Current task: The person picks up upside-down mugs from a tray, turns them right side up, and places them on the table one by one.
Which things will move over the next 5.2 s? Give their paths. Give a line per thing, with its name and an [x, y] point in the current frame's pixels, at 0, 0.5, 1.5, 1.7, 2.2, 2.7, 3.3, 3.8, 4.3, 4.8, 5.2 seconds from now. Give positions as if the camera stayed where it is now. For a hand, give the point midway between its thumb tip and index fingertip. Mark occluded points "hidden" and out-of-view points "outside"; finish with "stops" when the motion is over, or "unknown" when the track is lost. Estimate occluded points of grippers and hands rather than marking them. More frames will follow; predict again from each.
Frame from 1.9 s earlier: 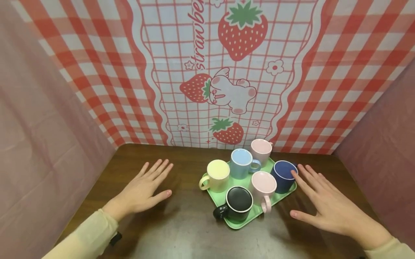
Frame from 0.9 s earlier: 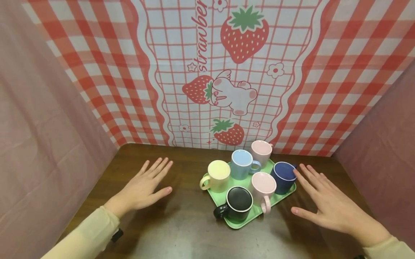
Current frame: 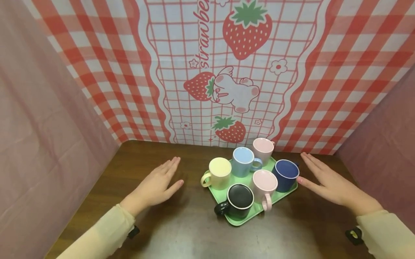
light green tray: [251, 189] [251, 189] [250, 190] [248, 191] [241, 191] [233, 189] [227, 189] stops
navy blue mug: [285, 176] [285, 176] [285, 177] [283, 181] [275, 187] [263, 195] [258, 199] stops
black mug: [240, 201] [240, 201] [238, 202] [232, 202] [218, 200] [201, 195] [197, 193] stops
left hand: [186, 170] [202, 190] [217, 198] [212, 196] [202, 191] [194, 183] [193, 179] stops
right hand: [302, 166] [302, 157] [306, 162] [302, 166] [293, 174] [282, 180] [273, 188] [272, 189] [271, 189] [272, 189] [279, 186]

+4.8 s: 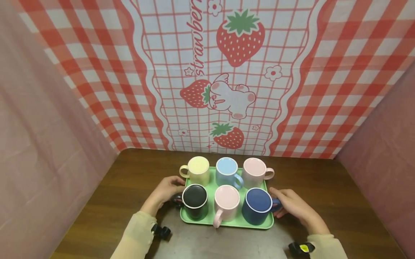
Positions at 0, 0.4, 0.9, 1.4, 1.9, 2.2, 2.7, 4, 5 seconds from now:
navy blue mug: [257, 206] [257, 206] [257, 206] [257, 204] [258, 204] [261, 207] [265, 202] [261, 170] [249, 157]
left hand: [191, 186] [191, 186] [191, 186] [191, 186] [191, 186] [191, 187] [191, 187] [182, 177] [223, 163]
right hand: [271, 195] [279, 192] [275, 204] [274, 195] [273, 190] [271, 187] [276, 185] [264, 182] [241, 176]

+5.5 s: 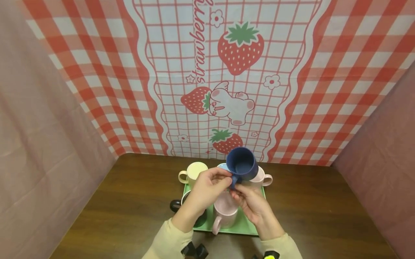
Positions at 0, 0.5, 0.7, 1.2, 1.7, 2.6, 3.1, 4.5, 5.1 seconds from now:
navy blue mug: [242, 165] [240, 165] [238, 164] [237, 165] [237, 164] [237, 163] [234, 159] [180, 147] [170, 153]
left hand: [235, 177] [239, 183] [239, 182] [239, 183] [238, 183] [238, 181] [234, 178] [184, 160] [173, 163]
right hand: [236, 185] [235, 185] [235, 186] [237, 186] [237, 187] [234, 186] [238, 183] [277, 174] [274, 175]

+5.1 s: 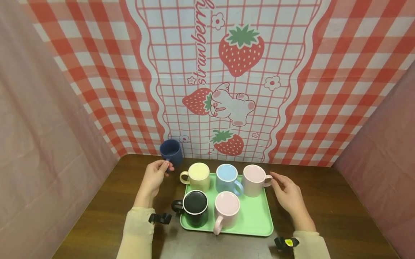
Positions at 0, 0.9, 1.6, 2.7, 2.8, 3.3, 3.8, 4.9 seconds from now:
navy blue mug: [171, 153] [165, 160] stops
left hand: [175, 163] [169, 168] [166, 167] [163, 166] stops

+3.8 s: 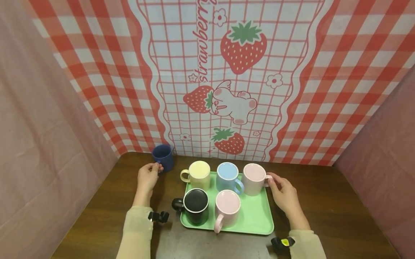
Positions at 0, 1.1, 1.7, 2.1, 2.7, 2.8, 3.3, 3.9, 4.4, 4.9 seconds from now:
black mug: [196, 206] [196, 206] [196, 206] [196, 206] [195, 206] [196, 207] [196, 205] [194, 195] [195, 174] [203, 165]
left hand: [164, 164] [161, 163] [175, 177] [181, 194] [183, 202] [183, 202] [185, 196] [182, 181] [186, 167] [199, 169]

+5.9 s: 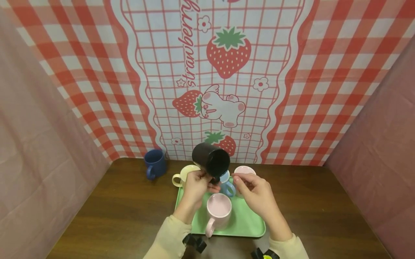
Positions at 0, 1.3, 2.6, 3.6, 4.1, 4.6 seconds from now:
black mug: [211, 160] [225, 162] [227, 161] stops
left hand: [218, 173] [228, 181] [233, 185] [234, 188] [233, 189] [228, 184]

